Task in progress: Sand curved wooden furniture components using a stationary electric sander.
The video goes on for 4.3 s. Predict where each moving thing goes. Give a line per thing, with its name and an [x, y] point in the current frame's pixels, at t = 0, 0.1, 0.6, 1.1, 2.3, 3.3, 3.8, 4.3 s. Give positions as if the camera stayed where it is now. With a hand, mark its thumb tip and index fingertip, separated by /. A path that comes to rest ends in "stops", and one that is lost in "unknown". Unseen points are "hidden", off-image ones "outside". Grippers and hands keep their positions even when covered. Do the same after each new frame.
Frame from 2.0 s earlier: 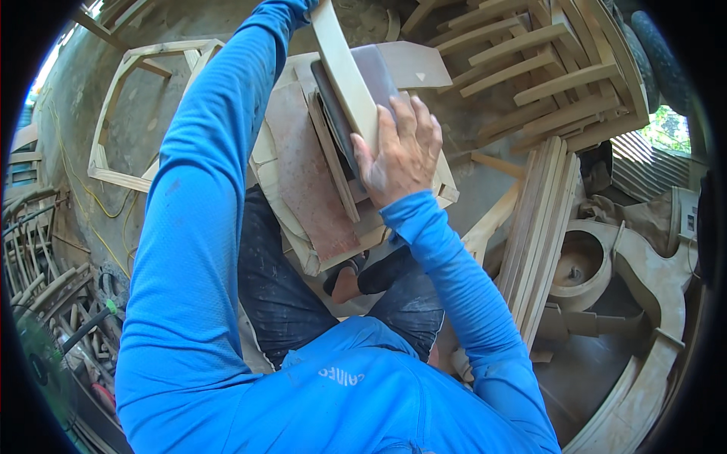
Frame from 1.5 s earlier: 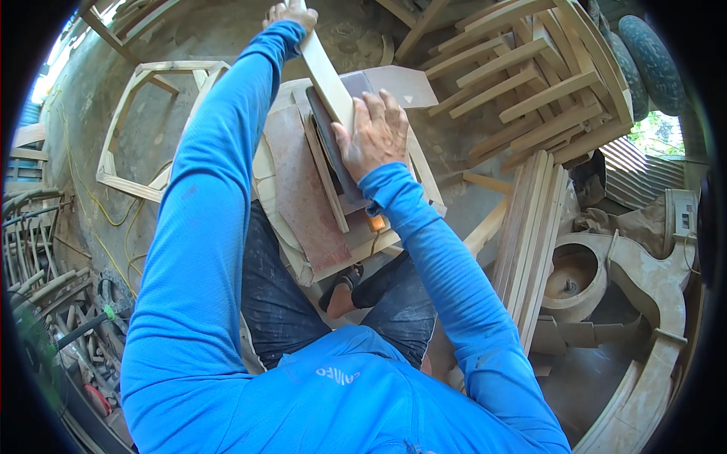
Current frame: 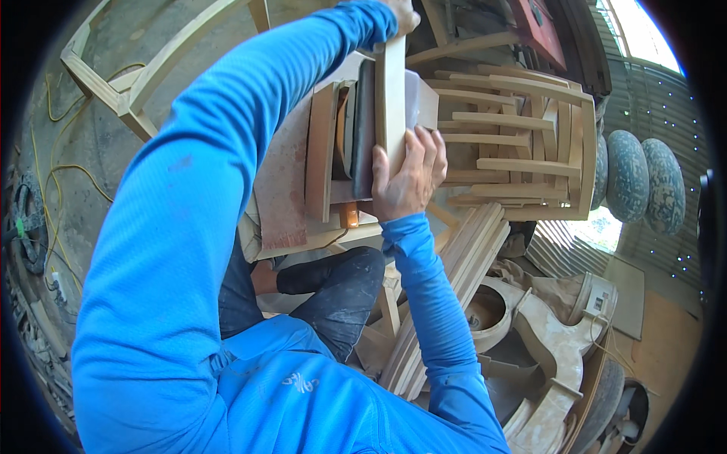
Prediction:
curved wooden slat: [391, 68] [393, 55] [391, 43] [392, 110] [395, 60] [407, 69] [388, 43] [387, 156]
left hand: [413, 15]/outside outside outside [400, 101]/[399, 67] [414, 6]/outside [434, 34]/[429, 1] outside [396, 153]/[400, 106]
right hand: [377, 153]/[409, 134] [380, 129]/[412, 110] [382, 114]/[415, 94] [372, 267]/[401, 247] [384, 129]/[415, 114] [379, 139]/[415, 126] [384, 101]/[415, 87] [370, 284]/[398, 262]

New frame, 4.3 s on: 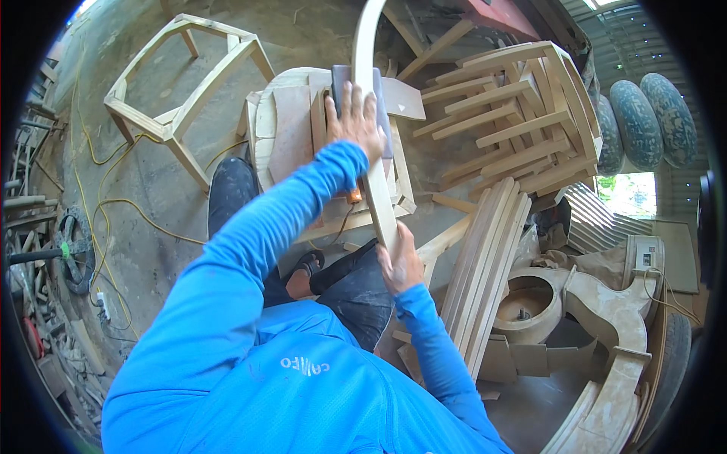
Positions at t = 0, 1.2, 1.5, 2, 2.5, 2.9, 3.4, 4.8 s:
curved wooden slat: [366, 131] [358, 132] [356, 192] [354, 274] [352, 180] [356, 131] [373, 150] [365, 93]
left hand: [376, 129]/[367, 93] [359, 60]/[352, 32] [353, 73]/[347, 42] [355, 160]/[353, 118] [351, 42]/[353, 16] [351, 2]/outside [357, 59]/[350, 40] [344, 18]/[339, 7]
right hand: [380, 249]/[400, 221] [381, 243]/[394, 199] [399, 333]/[405, 305] [419, 401]/[422, 391] [417, 335]/[421, 320] [406, 264]/[413, 248] [390, 270]/[408, 248] [373, 210]/[392, 197]

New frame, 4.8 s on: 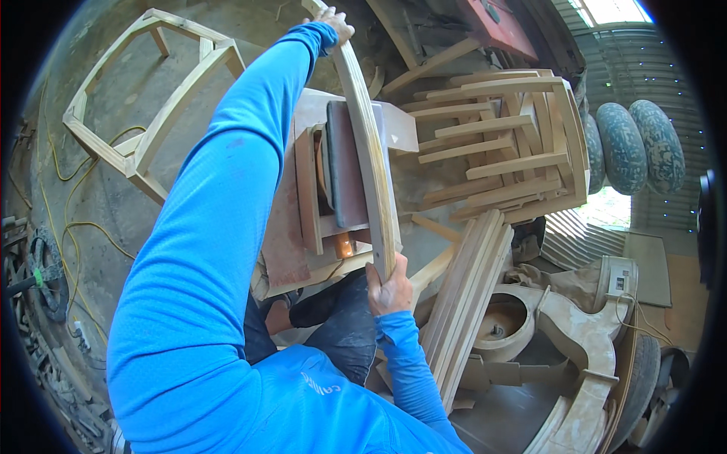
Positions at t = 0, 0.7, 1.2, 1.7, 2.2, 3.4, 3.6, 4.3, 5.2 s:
curved wooden slat: [366, 131] [380, 214] [383, 241] [375, 156] [382, 212] [503, 331] [556, 308] [493, 306] [493, 361]
left hand: [346, 30]/[340, 14] [386, 150]/[379, 109] [397, 222]/[398, 178] [369, 73]/[360, 45] [380, 117]/[374, 74] [480, 254]/[464, 242] [496, 207]/[475, 211] [477, 219]/[459, 220] [484, 302]/[460, 287]
right hand: [369, 269]/[389, 255] [369, 324]/[385, 311] [366, 343]/[379, 331] [377, 269]/[399, 256] [374, 343]/[391, 330] outside/[518, 448] outside/[587, 440] [485, 451]/[500, 434] outside/[624, 435]

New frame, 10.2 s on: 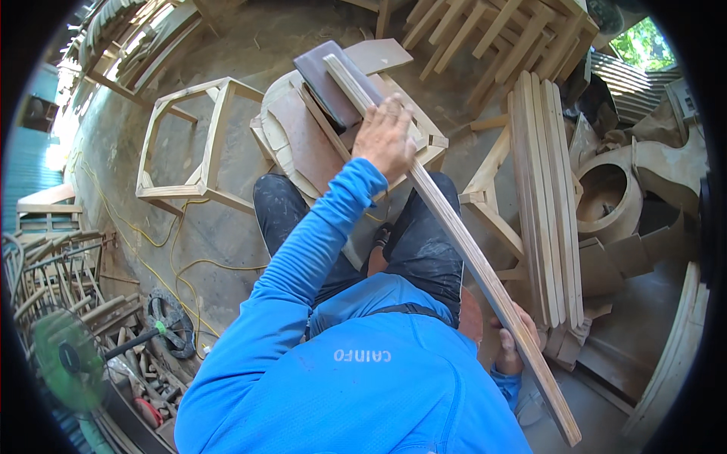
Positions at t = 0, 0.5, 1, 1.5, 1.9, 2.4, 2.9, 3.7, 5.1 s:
curved wooden slat: [449, 221] [421, 169] [431, 184] [472, 238] [425, 168] [372, 117] [340, 79] [402, 149] [307, 46]
left hand: [409, 137]/[406, 104] [344, 60]/[341, 35] [348, 65]/[347, 39] [402, 130]/[381, 97] [357, 76]/[340, 51] [305, 32]/[287, 11] [291, 13]/outside [422, 151]/[396, 114] outside
right hand: [503, 332]/[517, 304] [449, 224]/[457, 198] [521, 349]/[543, 329] [584, 426]/[598, 402] [558, 354]/[565, 327] [484, 271]/[488, 239] [405, 171]/[410, 140] [524, 328]/[532, 293] [336, 87]/[341, 63]

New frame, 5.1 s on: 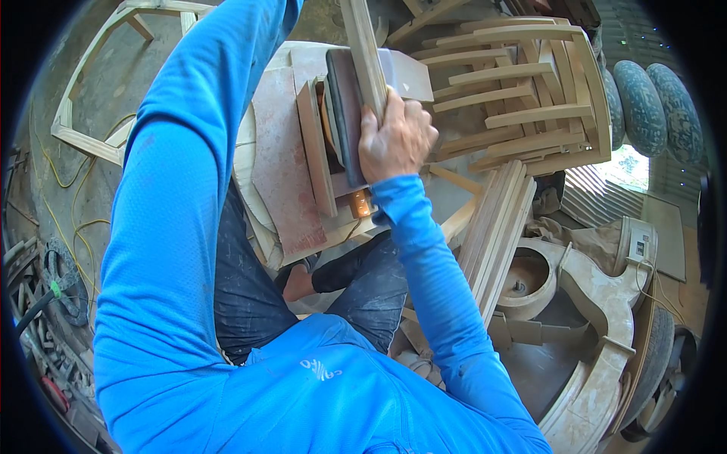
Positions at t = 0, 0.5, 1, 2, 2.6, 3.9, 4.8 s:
curved wooden slat: [359, 34] [382, 107] [405, 216] [361, 20] [375, 59] [670, 159] [643, 240]
left hand: outside [378, 49]/[365, 2] [419, 215]/[406, 160] outside [378, 15]/outside [632, 138]/[661, 114] [558, 189]/[552, 160]
right hand: [365, 114]/[390, 90] [401, 242]/[420, 216] [437, 371]/[449, 353] [364, 87]/[382, 64] [387, 185]/[406, 157] unknown

